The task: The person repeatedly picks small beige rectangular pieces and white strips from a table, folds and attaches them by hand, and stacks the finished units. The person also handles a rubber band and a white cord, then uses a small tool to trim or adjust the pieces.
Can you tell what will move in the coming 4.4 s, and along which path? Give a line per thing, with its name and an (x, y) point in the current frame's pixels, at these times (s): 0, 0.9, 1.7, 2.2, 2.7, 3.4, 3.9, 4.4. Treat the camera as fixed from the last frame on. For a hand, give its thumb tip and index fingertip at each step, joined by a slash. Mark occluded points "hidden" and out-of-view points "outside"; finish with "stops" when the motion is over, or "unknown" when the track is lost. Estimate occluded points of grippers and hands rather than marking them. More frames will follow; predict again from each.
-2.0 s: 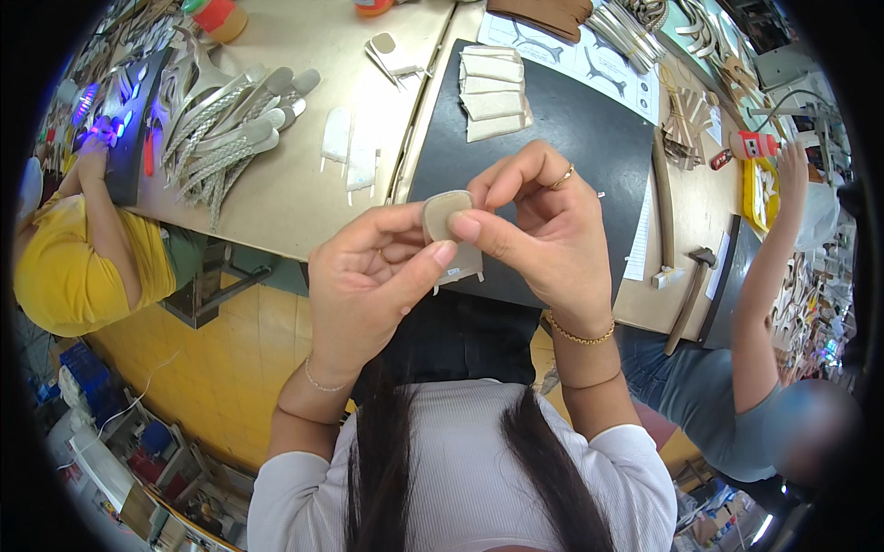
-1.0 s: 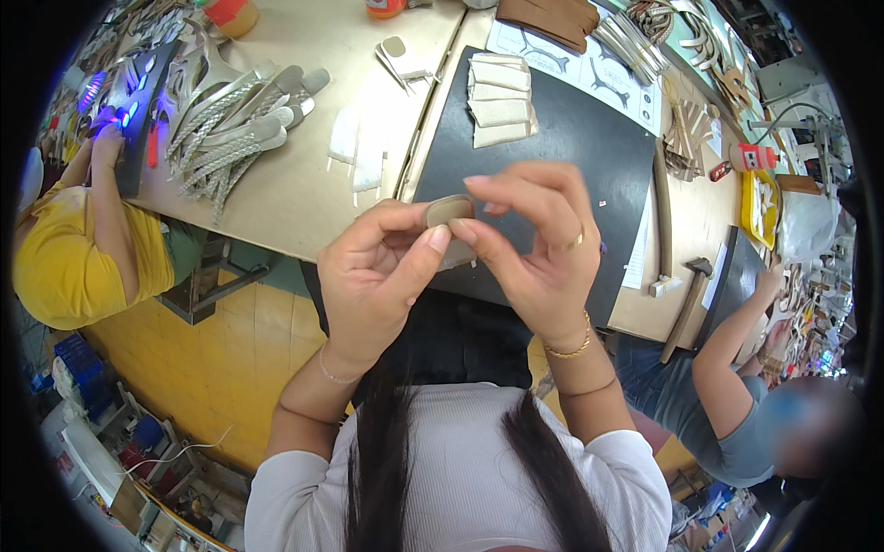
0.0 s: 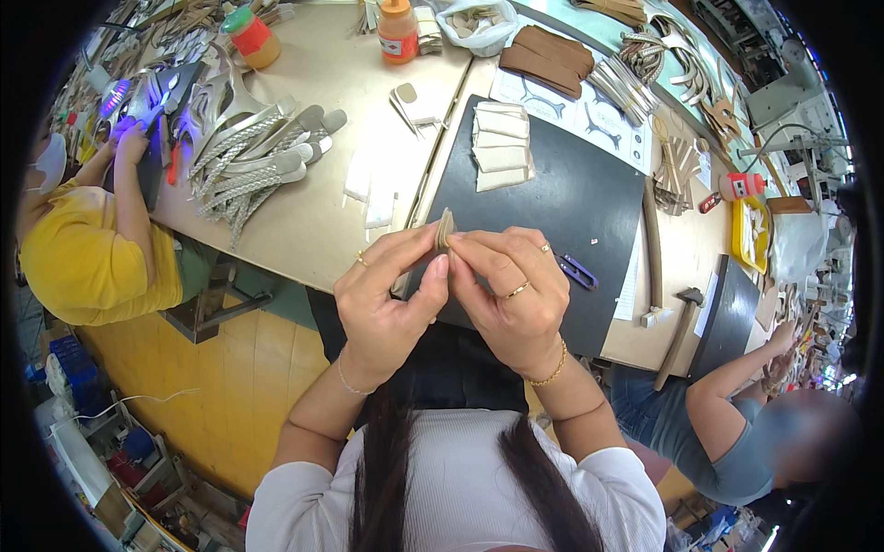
beige leather tab with prongs: (442, 235) (413, 146) (409, 106) stops
beige leather tab with prongs: (359, 177) hidden (355, 179) (395, 209) (448, 255) (453, 258) stops
small tan oval pad: (447, 229) (548, 227) (506, 229) (456, 223) (446, 238) stops
left hand: (439, 258)/(433, 225) (400, 131)/(405, 134) (357, 188)/(338, 176) (395, 232)/(392, 197) (446, 281)/(442, 226) (450, 285)/(443, 229) (451, 277)/(445, 228) (445, 268)/(446, 239)
right hand: (455, 254)/(462, 237) (563, 231)/(554, 227) (515, 240)/(516, 227) (475, 241)/(469, 229) (465, 251)/(467, 248) (467, 250)/(473, 247) (468, 251)/(474, 249) (466, 256)/(481, 253)

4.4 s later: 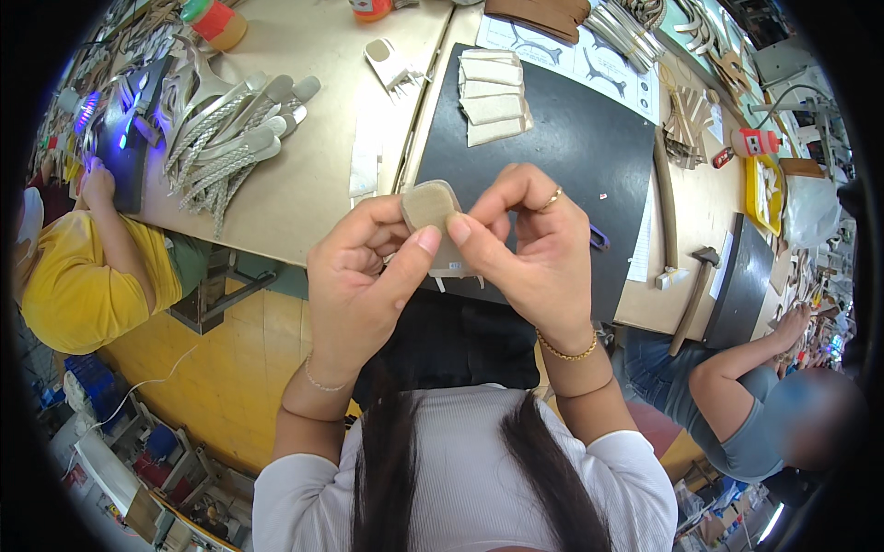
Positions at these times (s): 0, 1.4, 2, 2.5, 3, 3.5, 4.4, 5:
beige leather tab with prongs: (437, 230) (424, 131) (385, 61) stops
beige leather tab with prongs: (363, 177) (363, 177) (366, 172) (341, 151) (357, 150) (430, 202) (458, 232) (446, 233)
small tan oval pad: (428, 208) (413, 112) (379, 50) stops
small tan oval pad: hidden hidden hidden hidden outside (462, 192) (450, 213) (436, 210)
left hand: (429, 237)/(430, 203) (404, 189)/(375, 166) (381, 196)/(357, 197) (352, 163)/(356, 154) (369, 172)/(362, 145) (438, 234)/(428, 176) (456, 263)/(444, 203) (429, 233)/(433, 202)
right hand: (453, 221)/(472, 216) (427, 113)/(437, 122) outside outside outside (475, 192)/(479, 190) (458, 218)/(477, 220) (446, 214)/(467, 212)

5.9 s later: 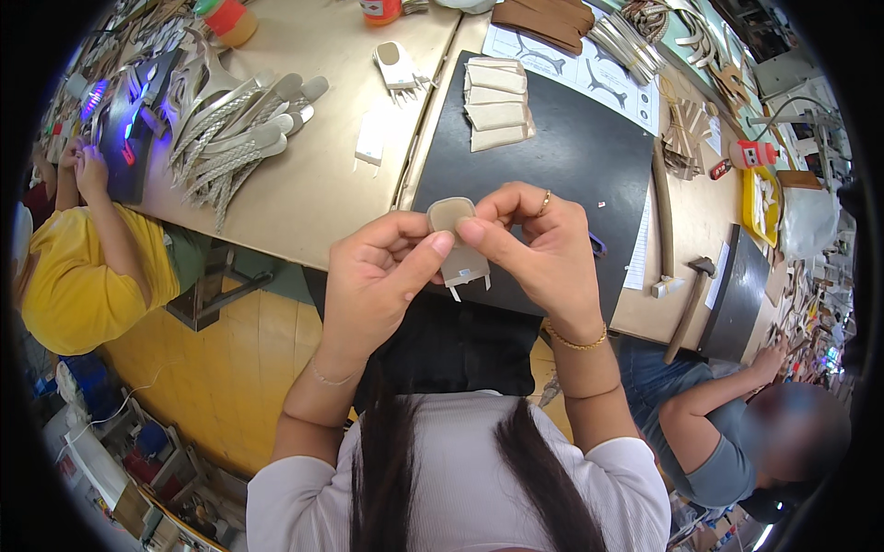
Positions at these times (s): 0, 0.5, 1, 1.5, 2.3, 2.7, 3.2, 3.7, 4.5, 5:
beige leather tab with prongs: (457, 241) (454, 244) (444, 223) (444, 204) (439, 210) (434, 201) (410, 146) (394, 65) stops
beige leather tab with prongs: (370, 139) (370, 139) (370, 139) (370, 139) (370, 139) (370, 139) (370, 139) (370, 139) (392, 156) (453, 198)
small tan oval pad: (450, 217) (451, 229) (444, 206) (450, 193) (447, 199) (465, 200) (515, 192) (528, 191) (505, 182) (477, 204)
left hand: (440, 235)/(446, 229) (446, 242)/(444, 230) (433, 228)/(437, 202) (441, 232)/(439, 179) (432, 220)/(437, 189) (408, 184)/(418, 173) (393, 121)/(397, 119) (381, 66)/(358, 55) (393, 175)/(394, 162) (451, 232)/(450, 184)
right hand: (460, 227)/(471, 226) (453, 234)/(460, 219) (451, 222)/(468, 208) (451, 220)/(466, 208) (453, 221)/(462, 219) (487, 218)/(495, 213) (532, 199)/(535, 201) (540, 192)/(547, 196) (511, 189)/(516, 179) (483, 216)/(490, 208)

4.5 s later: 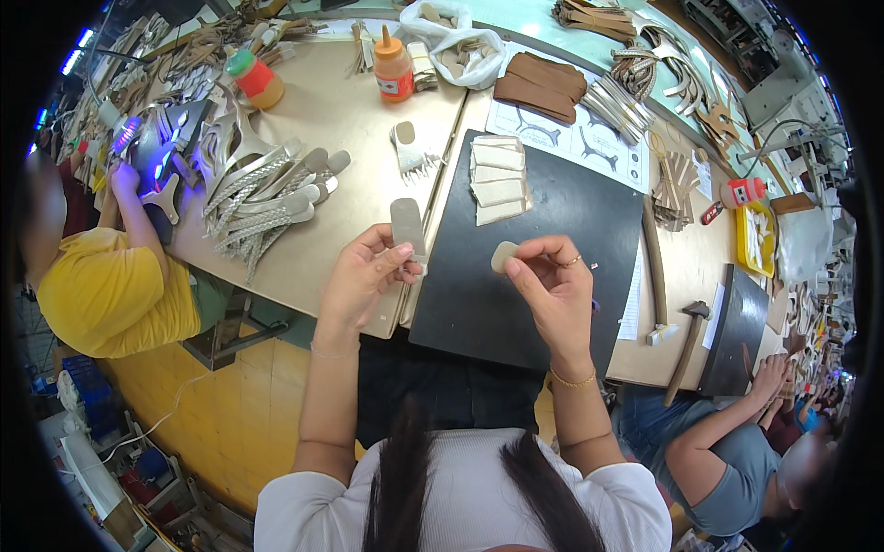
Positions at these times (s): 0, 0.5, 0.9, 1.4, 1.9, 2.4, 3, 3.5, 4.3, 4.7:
beige leather tab with prongs: (407, 230) (460, 273) (469, 296) (472, 298) (471, 305) (473, 310) (476, 310) (476, 312) (475, 304) (466, 281)
small tan oval pad: (504, 257) (479, 278) (474, 282) (473, 280) (469, 286) (472, 291) (476, 292) (477, 291) (474, 287) (467, 259)
left hand: (409, 248)/(409, 235) (458, 301)/(458, 259) (464, 319)/(467, 278) (468, 321)/(471, 283) (464, 308)/(471, 291) (468, 310)/(473, 300) (470, 312)/(473, 306) (472, 313)/(469, 313) (471, 305)/(467, 308) (454, 287)/(468, 276)
right hand: (509, 262)/(514, 253) (484, 289)/(490, 281) (479, 293)/(496, 285) (477, 290)/(498, 281) (474, 294)/(482, 279) (477, 298)/(486, 286) (479, 300)/(487, 290) (478, 298)/(487, 291) (475, 292)/(484, 287) (485, 250)/(475, 258)

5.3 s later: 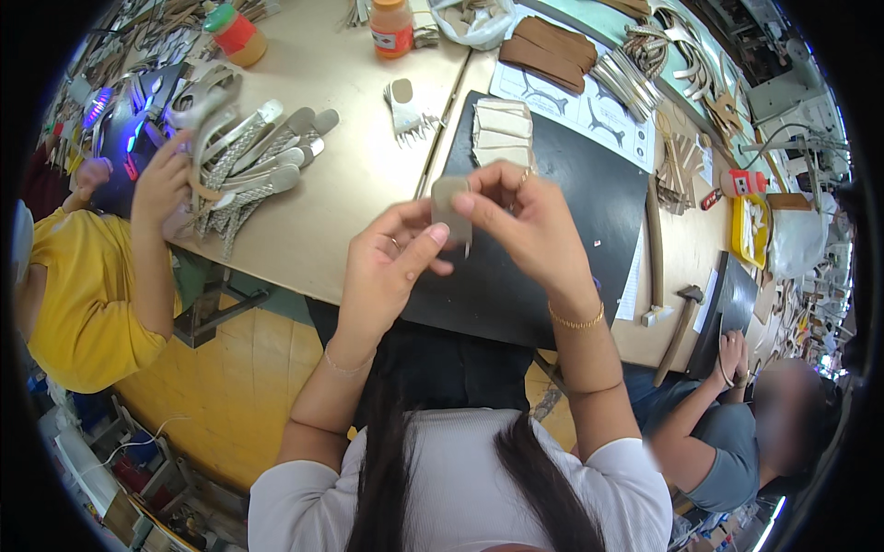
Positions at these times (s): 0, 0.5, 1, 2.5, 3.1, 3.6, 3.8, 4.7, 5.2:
beige leather tab with prongs: (452, 213) (410, 109) hidden hidden hidden hidden hidden hidden hidden
small tan oval pad: (449, 195) (403, 95) hidden hidden hidden hidden hidden hidden hidden
stack of beige leather tabs: (406, 109) (406, 109) (388, 112) (392, 131) (477, 197) (508, 247) (505, 295) (499, 277) (466, 236)
yellow rubber band: hidden hidden hidden (684, 132) (666, 109) (615, 262) (536, 290) (524, 279) (518, 279)
left hand: (434, 222)/(437, 201) (373, 112)/(375, 108) (376, 128)/(353, 112) (374, 154)/(367, 131) (414, 189)/(453, 196) (479, 256)/(477, 230) (477, 314)/(478, 268) (470, 280)/(471, 240) (452, 245)/(447, 209)
right hand: (458, 195)/(460, 191) (403, 95)/(421, 70) (389, 127)/(402, 100) (617, 157)/(620, 146) (664, 115)/(667, 113) (553, 279)/(572, 211) (507, 329)/(502, 261) (490, 284)/(498, 198) (540, 329)/(540, 331)

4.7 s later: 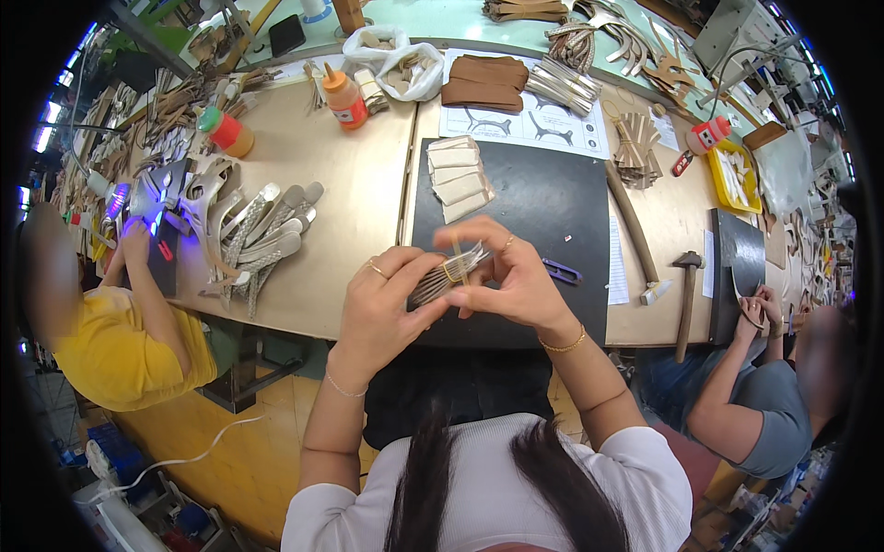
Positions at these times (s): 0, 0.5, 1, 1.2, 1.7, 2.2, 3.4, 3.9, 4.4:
stack of beige leather tabs: (445, 276) (419, 254) (449, 266) (446, 268) (438, 269) (445, 249) (459, 258) stops
yellow rubber band: (454, 269) (450, 271) (452, 260) (447, 263) (445, 260) (459, 244) (471, 252) stops
left hand: (444, 293)/(433, 259) (419, 267)/(415, 241) (448, 281)/(435, 251) (441, 285)/(433, 251) (447, 291)/(429, 242) (448, 270)/(399, 213) (450, 285)/(428, 236) stops
right hand: (455, 290)/(446, 220) (504, 317)/(510, 321) (492, 262)/(463, 223) (478, 265)/(460, 223) (468, 250)/(458, 228) (492, 225)/(477, 222) (509, 230)/(488, 225) stops

